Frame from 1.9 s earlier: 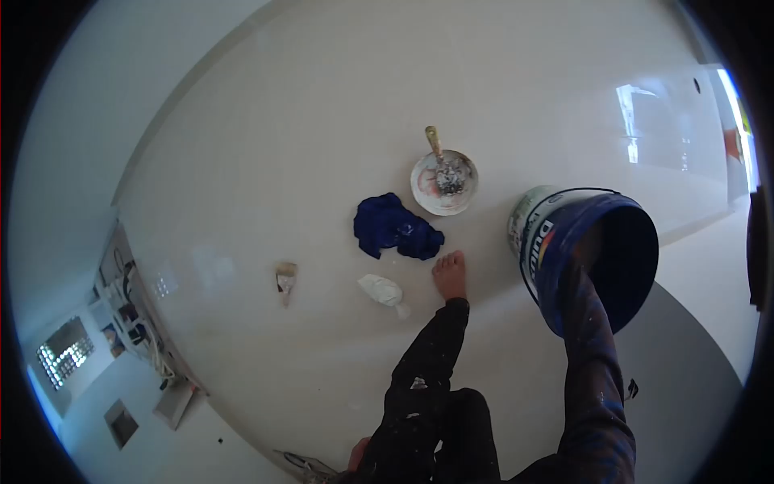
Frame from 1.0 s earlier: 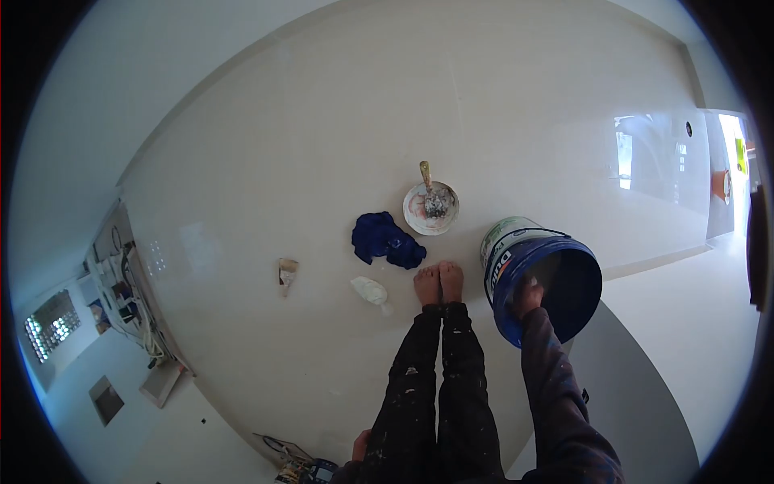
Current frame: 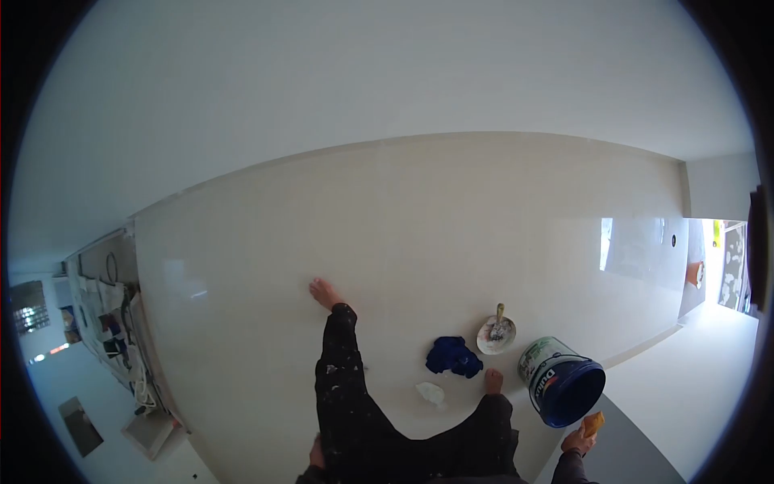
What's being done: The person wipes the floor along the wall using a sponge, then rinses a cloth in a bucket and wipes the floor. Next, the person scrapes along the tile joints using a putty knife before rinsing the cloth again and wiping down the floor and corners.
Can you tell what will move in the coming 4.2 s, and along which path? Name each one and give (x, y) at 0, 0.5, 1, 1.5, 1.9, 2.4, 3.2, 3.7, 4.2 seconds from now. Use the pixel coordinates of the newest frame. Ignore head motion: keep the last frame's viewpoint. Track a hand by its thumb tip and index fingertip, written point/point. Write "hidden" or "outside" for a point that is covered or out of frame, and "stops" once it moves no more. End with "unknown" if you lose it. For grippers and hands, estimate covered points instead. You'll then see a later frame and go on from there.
yellow sponge: (593, 423) (417, 192) (376, 156) (404, 148) (394, 149) (391, 150) (417, 147) (379, 147) (380, 146)
left hand: (320, 277)/(312, 276) (249, 273)/(249, 275) (237, 242)/(234, 244) (247, 219)/(247, 220) (247, 222)/(246, 224) (239, 236)/(237, 235) (237, 246)/(234, 249) (247, 236)/(243, 237) (244, 235)/(241, 236)
right hand: (582, 420)/(590, 422) (417, 201)/(424, 187) (372, 163)/(372, 155) (403, 154)/(405, 146) (392, 158)/(393, 150) (394, 161)/(393, 153) (415, 152)/(421, 146) (382, 146)/(385, 146) (383, 145)/(385, 144)

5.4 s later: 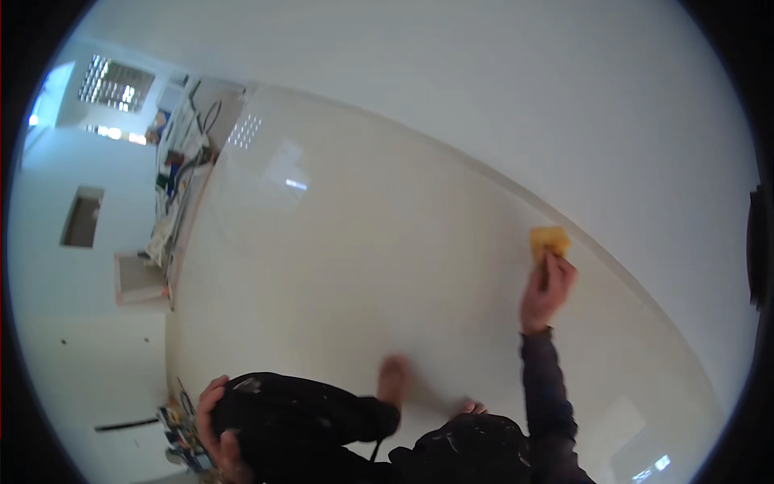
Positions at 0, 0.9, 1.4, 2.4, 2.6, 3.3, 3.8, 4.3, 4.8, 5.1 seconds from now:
yellow sponge: (549, 244) (431, 165) (282, 170) (265, 94) (280, 96) (271, 94) (271, 98) (308, 111) (300, 96) (278, 105)
left hand: (234, 430)/(226, 380) (357, 326)/(356, 324) (282, 172)/(281, 175) (271, 95)/(269, 95) (286, 101)/(284, 99) (275, 97)/(272, 96) (269, 99)/(263, 98) (306, 122)/(302, 112) (303, 103)/(298, 96) (279, 113)/(274, 105)
right hand: (540, 267)/(548, 249) (427, 174)/(424, 154) (281, 155)/(283, 158) (304, 151)/(297, 138) stops

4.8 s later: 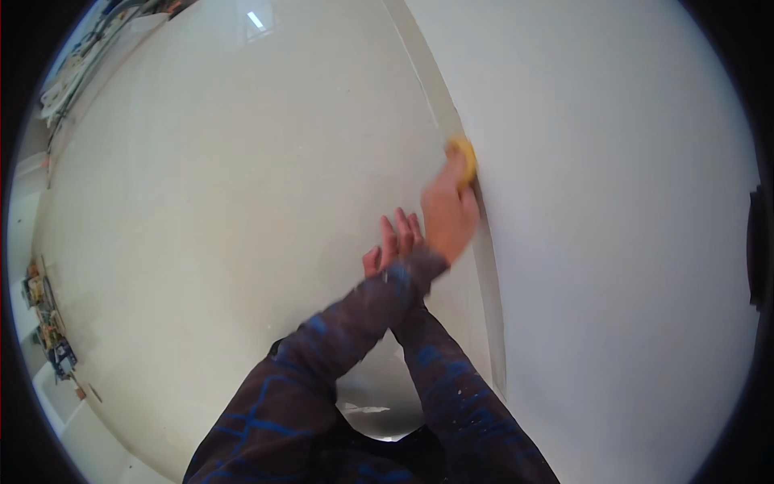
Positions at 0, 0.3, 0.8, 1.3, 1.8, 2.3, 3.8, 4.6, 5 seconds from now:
yellow sponge: (463, 161) (391, 83) (395, 149) (424, 249) (388, 372) (323, 167) (266, 298) (163, 179) (292, 59)
left hand: (455, 190)/(457, 150) (379, 107)/(381, 71) (428, 141)/(429, 115) (460, 255)/(463, 226) (361, 390)/(367, 349) (160, 402)/(140, 378) (145, 302)/(143, 290) (177, 234)/(162, 215) (180, 233)/(166, 216)
right hand: (373, 250)/(385, 219) (375, 248)/(382, 216) (353, 232)/(366, 207) (322, 312)/(318, 300) (380, 382)/(375, 348) (316, 179)/(325, 162) (256, 289)/(271, 278) (156, 182)/(155, 176) (290, 62)/(297, 55)

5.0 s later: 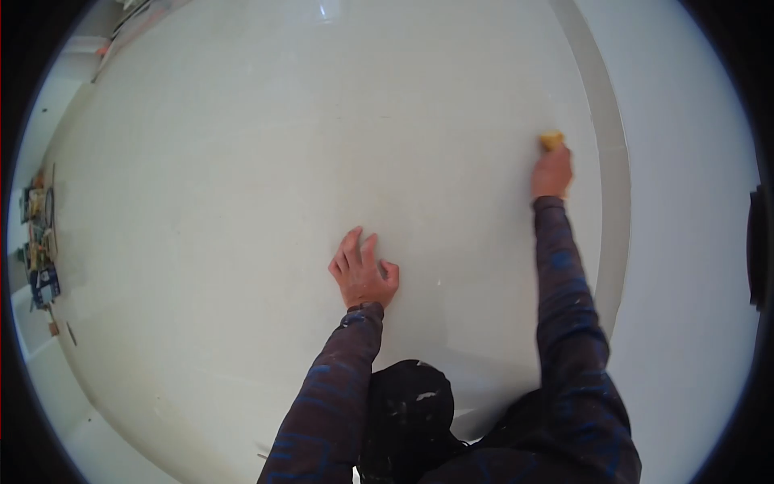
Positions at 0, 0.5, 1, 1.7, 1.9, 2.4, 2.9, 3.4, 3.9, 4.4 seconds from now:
yellow sponge: (551, 144) (465, 139) (276, 249) (234, 333) (218, 373) (338, 466) (277, 388) outside outside hidden
left hand: (379, 261)/(371, 234) (384, 304)/(375, 283) (392, 372)/(386, 354) (399, 395)/(387, 380) (403, 393)/(389, 376) (391, 399)/(381, 386) outside outside outside unknown
right hand: (552, 147)/(555, 142) (467, 133)/(468, 126) (272, 264)/(254, 258) (244, 333)/(231, 335) (225, 368)/(212, 368) (332, 469)/(323, 463) (256, 397)/(247, 375) outside outside unknown

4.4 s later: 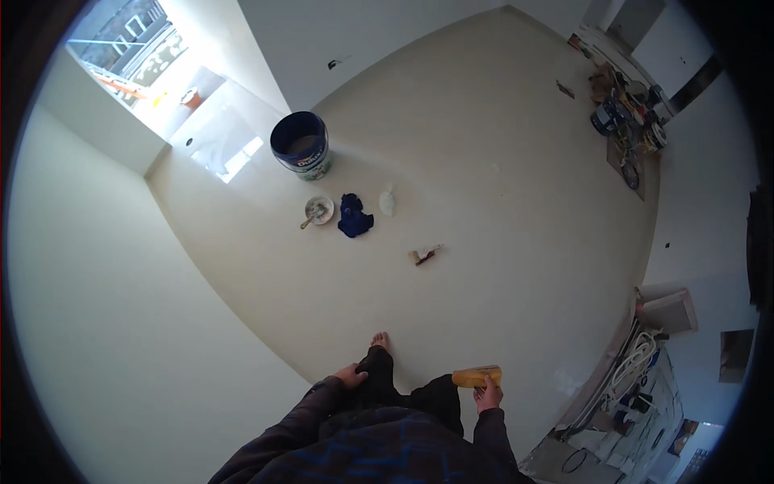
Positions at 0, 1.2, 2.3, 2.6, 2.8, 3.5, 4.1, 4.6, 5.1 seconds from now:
yellow sponge: (476, 378) (353, 163) hidden hidden hidden hidden (315, 125) (368, 225) (369, 220)
dark blue cloth: (353, 215) (353, 215) (353, 215) (353, 215) (353, 215) (353, 215) (353, 215) (352, 213) (339, 191)
left hand: (367, 374)/(361, 368) (296, 228)/(295, 231) (297, 192)/(298, 193) (301, 196)/(302, 196) (304, 197)/(305, 197) (308, 203)/(309, 202) (310, 227)/(312, 228) (356, 215)/(339, 217) (332, 188)/(333, 190)
right hand: (487, 377)/(488, 376) (357, 155)/(363, 160) (305, 162)/(309, 162) (301, 160)/(305, 161) (297, 156)/(300, 158) (290, 141)/(295, 144) (304, 128)/(316, 119) (367, 224)/(381, 223) (340, 179)/(338, 188)

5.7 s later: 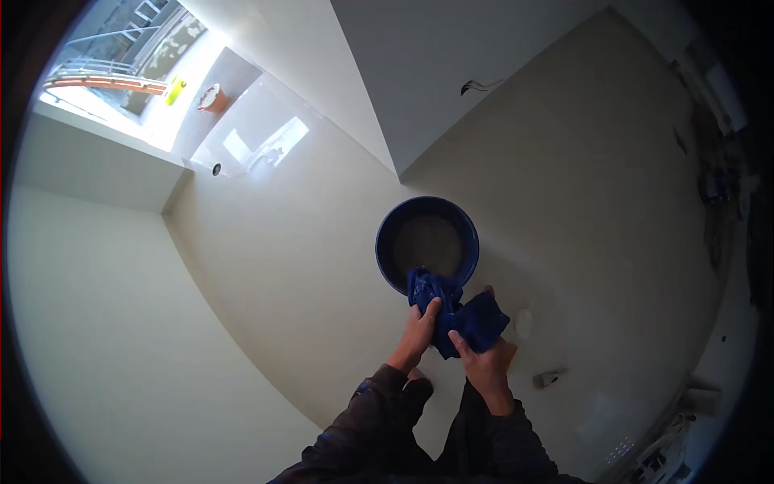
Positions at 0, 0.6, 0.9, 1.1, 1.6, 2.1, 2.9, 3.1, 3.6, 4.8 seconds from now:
dark blue cloth: (455, 315) (429, 252) (435, 270) (440, 260) (434, 274) (432, 258) (424, 265) (430, 258) (425, 247) (433, 255)
left hand: (434, 299)/(433, 305) (426, 256)/(424, 264) (428, 257)/(423, 266) (417, 243)/(413, 252) (419, 261)/(420, 269) (426, 244)/(435, 252) (404, 249)/(413, 259) (402, 242)/(418, 248) (433, 227)/(433, 233) (397, 254)/(404, 265)
right hand: (456, 335)/(459, 326) (430, 263)/(432, 254) (433, 269)/(440, 263) (425, 261)/(439, 255) (429, 267)/(431, 265) (432, 236)/(436, 241) (427, 246)/(416, 255) (437, 244)/(416, 248) (420, 233)/(417, 240) (436, 247)/(424, 251)

